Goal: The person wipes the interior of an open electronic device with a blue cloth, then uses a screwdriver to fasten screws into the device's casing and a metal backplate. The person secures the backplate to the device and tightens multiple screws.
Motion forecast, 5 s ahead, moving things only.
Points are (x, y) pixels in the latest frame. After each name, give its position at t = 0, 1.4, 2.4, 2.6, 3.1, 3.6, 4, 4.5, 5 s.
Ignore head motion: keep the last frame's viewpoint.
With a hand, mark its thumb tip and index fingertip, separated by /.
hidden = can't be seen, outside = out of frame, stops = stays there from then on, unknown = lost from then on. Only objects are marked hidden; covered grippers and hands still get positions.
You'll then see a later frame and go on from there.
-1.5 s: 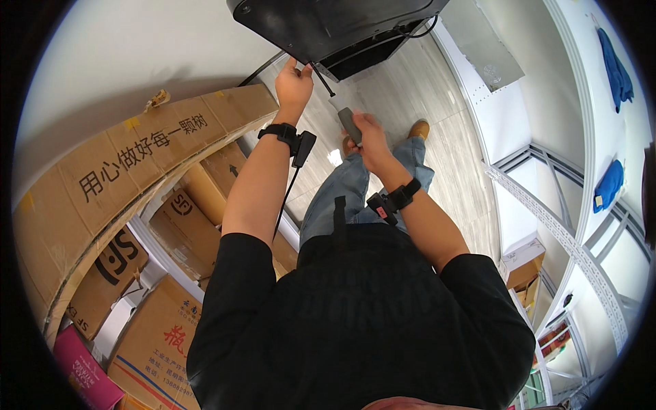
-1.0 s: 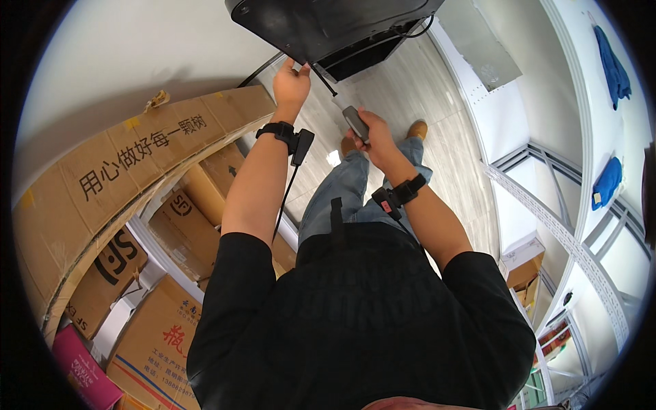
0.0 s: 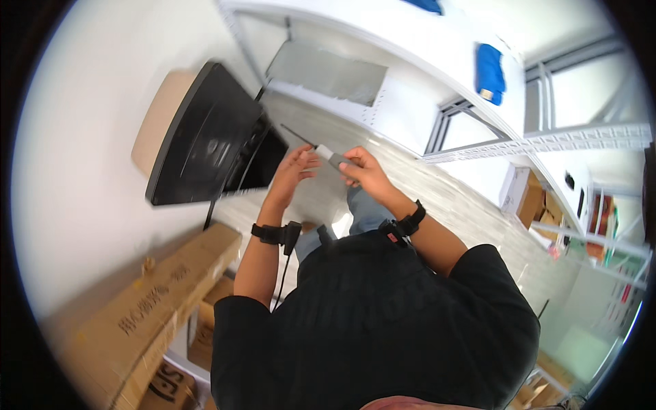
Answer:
gray-handled screwdriver: (325, 153) (333, 124) (345, 105) (346, 103) (350, 100) (355, 93) (323, 95) (292, 95) (288, 132)
vented metal backplate: (328, 75) (328, 75) (328, 75) (328, 75) (336, 79) (339, 81) (337, 73) (334, 89) (313, 99)
left hand: (303, 153)/(310, 149) (340, 122)/(339, 123) (350, 99)/(350, 101) (351, 98)/(351, 100) (355, 93)/(356, 94) (360, 85)/(362, 85) (330, 92)/(332, 90) (299, 90)/(289, 87) (290, 123)/(289, 124)
right hand: (342, 163)/(345, 159) (388, 92)/(388, 93) (384, 98)/(383, 97) (382, 101)/(380, 100) (380, 95)/(379, 92) (369, 79)/(372, 83) (372, 56)/(371, 58) (356, 55)/(354, 53) (359, 61)/(354, 58)

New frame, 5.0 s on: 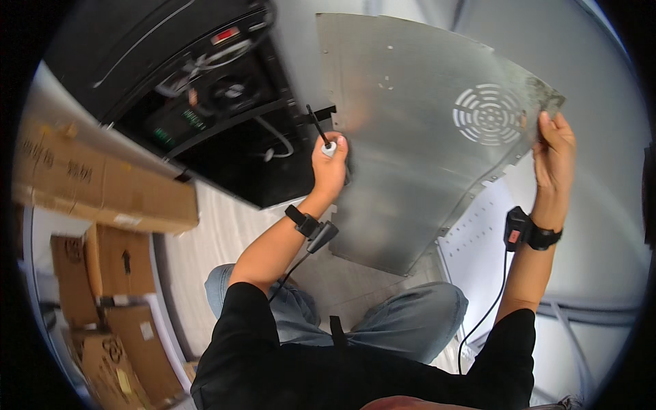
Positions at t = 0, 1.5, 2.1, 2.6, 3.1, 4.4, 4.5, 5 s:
gray-handled screwdriver: (328, 148) (201, 195) (196, 190) (195, 185) stops
vented metal backplate: (410, 143) (284, 150) (270, 150) (271, 146) stops
left hand: (344, 137)/(342, 139) (202, 180)/(207, 183) (198, 172)/(202, 175) (196, 168)/(198, 172) (197, 166)/(198, 170) (197, 166)/(197, 170) (197, 166)/(197, 170) (199, 168)/(202, 172)
right hand: (541, 112)/(536, 101) (349, 64)/(360, 44) (265, 134)/(249, 87) (321, 95)/(318, 85) (335, 68)/(335, 64) (331, 54)/(343, 52) (330, 54)/(344, 52) (328, 54)/(337, 56)

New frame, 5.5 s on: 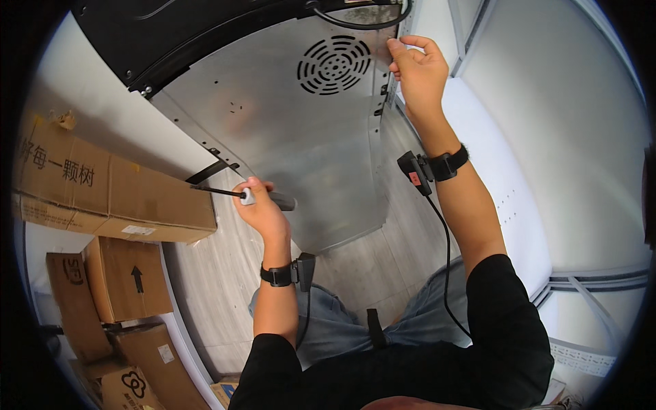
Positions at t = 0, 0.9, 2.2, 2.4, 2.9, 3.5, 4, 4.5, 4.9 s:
gray-handled screwdriver: (248, 197) (494, 154) (508, 149) (509, 128) (274, 118) (246, 120) stops
vented metal backplate: (297, 131) (298, 139) (298, 139) (298, 139) (298, 139) (307, 136) (305, 136) (287, 147) (286, 151)
left hand: (250, 176)/(251, 182) (496, 142)/(499, 152) (457, 153)/(455, 156) (407, 162)/(405, 163) (262, 186)/(260, 179) (270, 187)/(266, 187) (274, 181)/(275, 183) (225, 180)/(224, 177) (185, 120)/(182, 118)
right hand: (390, 41)/(397, 42) (495, 163)/(489, 159) (505, 162)/(504, 156) (505, 149)/(501, 138) (298, 130)/(291, 111) (267, 128)/(262, 120) (266, 126)/(260, 114) (266, 118)/(262, 114) (266, 121)/(259, 113)

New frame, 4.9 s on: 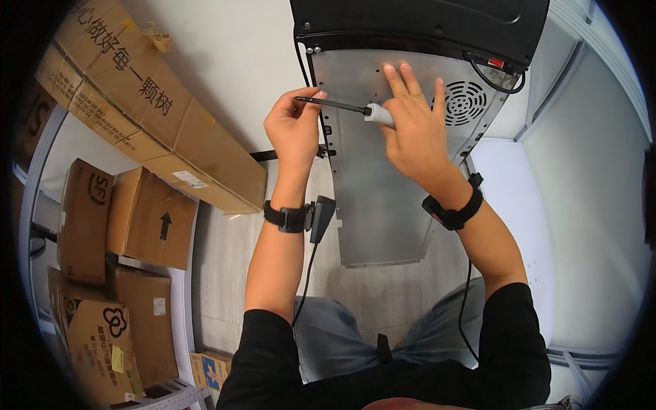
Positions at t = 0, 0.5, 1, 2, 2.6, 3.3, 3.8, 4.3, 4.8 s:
gray-handled screwdriver: (376, 113) (376, 115) (377, 114) (449, 161) (518, 170) (519, 162) (519, 158) stops
vented metal backplate: (386, 154) (386, 150) (386, 152) (399, 140) stops
small screw: hidden (295, 103) (293, 102) (398, 105) (498, 107) (498, 101) stops
left hand: (319, 94)/(315, 91) (321, 85)/(315, 85) (325, 83)/(317, 83) (322, 94)/(285, 76) (494, 118)/(503, 122) (495, 108)/(501, 111) (495, 106)/(503, 110) (505, 115)/(511, 123) (506, 115)/(511, 123)
right hand: (390, 123)/(392, 115) (392, 124)/(391, 116) (393, 125)/(393, 116) (450, 189)/(456, 162) (518, 207)/(530, 190) (517, 198)/(533, 182) (518, 200)/(535, 183) (528, 198)/(548, 190) (529, 198)/(546, 193)

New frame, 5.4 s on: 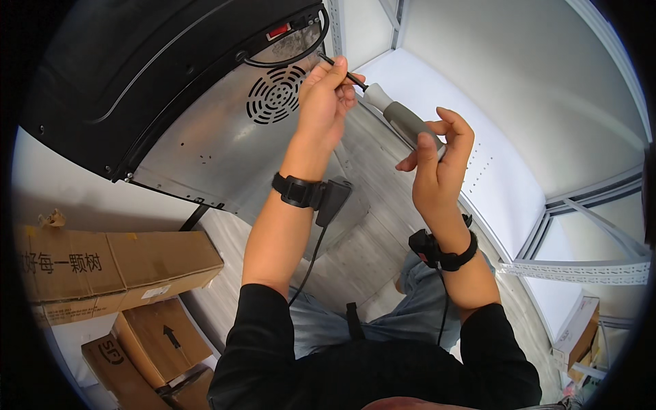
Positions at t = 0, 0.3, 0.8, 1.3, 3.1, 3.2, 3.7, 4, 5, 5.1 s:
gray-handled screwdriver: (377, 97) (372, 107) (369, 108) (370, 121) (202, 239) (200, 237) (202, 238) (205, 236) (419, 149) (447, 139)
left hand: (339, 58)/(347, 64) (330, 63)/(342, 56) (328, 63)/(337, 54) (318, 82)/(331, 73) (175, 187)/(188, 187) (175, 186)/(186, 189) (174, 191)/(184, 167) (176, 190)/(185, 165) (361, 141)/(360, 139) (386, 136)/(385, 136)
right hand: (420, 135)/(435, 111) (397, 136)/(407, 123) (387, 147)/(397, 131) (396, 160)/(403, 136) (222, 301)/(202, 268) (229, 300)/(204, 284) (220, 310)/(204, 269) (237, 296)/(205, 274) (443, 167)/(434, 151) (468, 154)/(458, 140)

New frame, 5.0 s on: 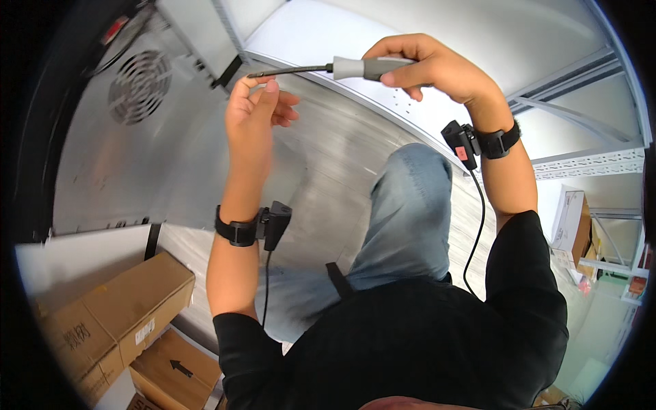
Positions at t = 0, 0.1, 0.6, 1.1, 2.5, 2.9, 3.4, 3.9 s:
gray-handled screwdriver: (346, 69) (379, 54) (436, 83) (443, 93) (324, 86) (330, 59) (331, 52) (312, 55)
small screw: hidden hidden hidden hidden (266, 114) (247, 73) (244, 35) (232, 34)
left hand: (273, 80)/(273, 81) (304, 71)/(305, 72) (401, 80)/(399, 76) (408, 75)/(406, 73) (254, 114)/(265, 115) (236, 73)/(248, 73) (240, 37)/(250, 34) (232, 40)/(240, 36)
right hand: (381, 79)/(365, 67) (409, 64)/(392, 54) (444, 94)/(440, 89) (449, 103)/(446, 98) (350, 82)/(328, 75) (366, 65)/(343, 49) (366, 77)/(362, 53) (346, 90)/(347, 59)

